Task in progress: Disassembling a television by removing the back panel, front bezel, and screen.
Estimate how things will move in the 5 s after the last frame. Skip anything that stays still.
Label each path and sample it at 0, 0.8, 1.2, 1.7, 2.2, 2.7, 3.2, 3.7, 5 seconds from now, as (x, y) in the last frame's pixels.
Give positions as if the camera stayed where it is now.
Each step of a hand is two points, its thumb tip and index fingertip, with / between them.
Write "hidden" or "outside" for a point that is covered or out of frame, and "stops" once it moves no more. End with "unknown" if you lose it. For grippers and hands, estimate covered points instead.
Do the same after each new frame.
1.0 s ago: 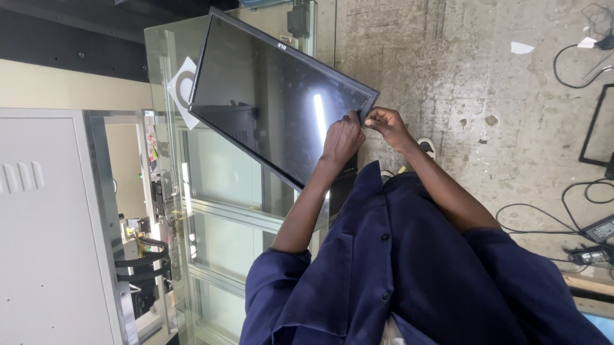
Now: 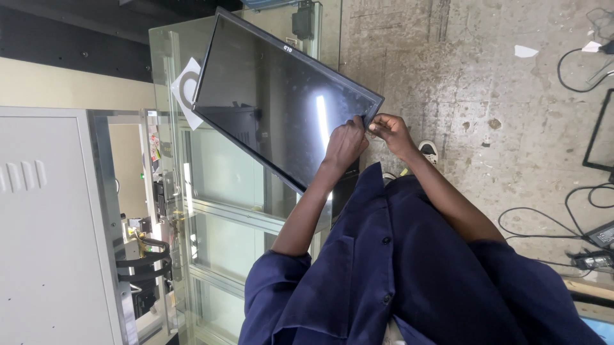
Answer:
black plastic TV bezel frame: (285, 103) (285, 104) (283, 103) (280, 105) (266, 113) (181, 168) (184, 255) (221, 246) (207, 249)
black TV screen panel: (285, 103) (285, 103) (285, 103) (285, 103) (285, 103) (285, 103) (285, 103) (285, 103) (283, 126)
small pry tool: (369, 127) (377, 118) (377, 116) (385, 123) (398, 137) (406, 148) (397, 153) (400, 164) (341, 173)
left hand: (360, 137)/(356, 128) (359, 138)/(357, 131) (358, 137)/(356, 131) (360, 139)/(355, 132) (335, 149)/(328, 145) (225, 196)/(225, 203) (199, 317)/(201, 312) (246, 316)/(248, 327) (313, 229)/(312, 220)
right hand: (368, 125)/(367, 127) (374, 116)/(374, 119) (372, 115)/(372, 118) (382, 115)/(381, 117) (396, 127)/(395, 129) (397, 136)/(398, 137) (392, 136)/(391, 136) (398, 145)/(396, 146) (337, 177)/(331, 168)

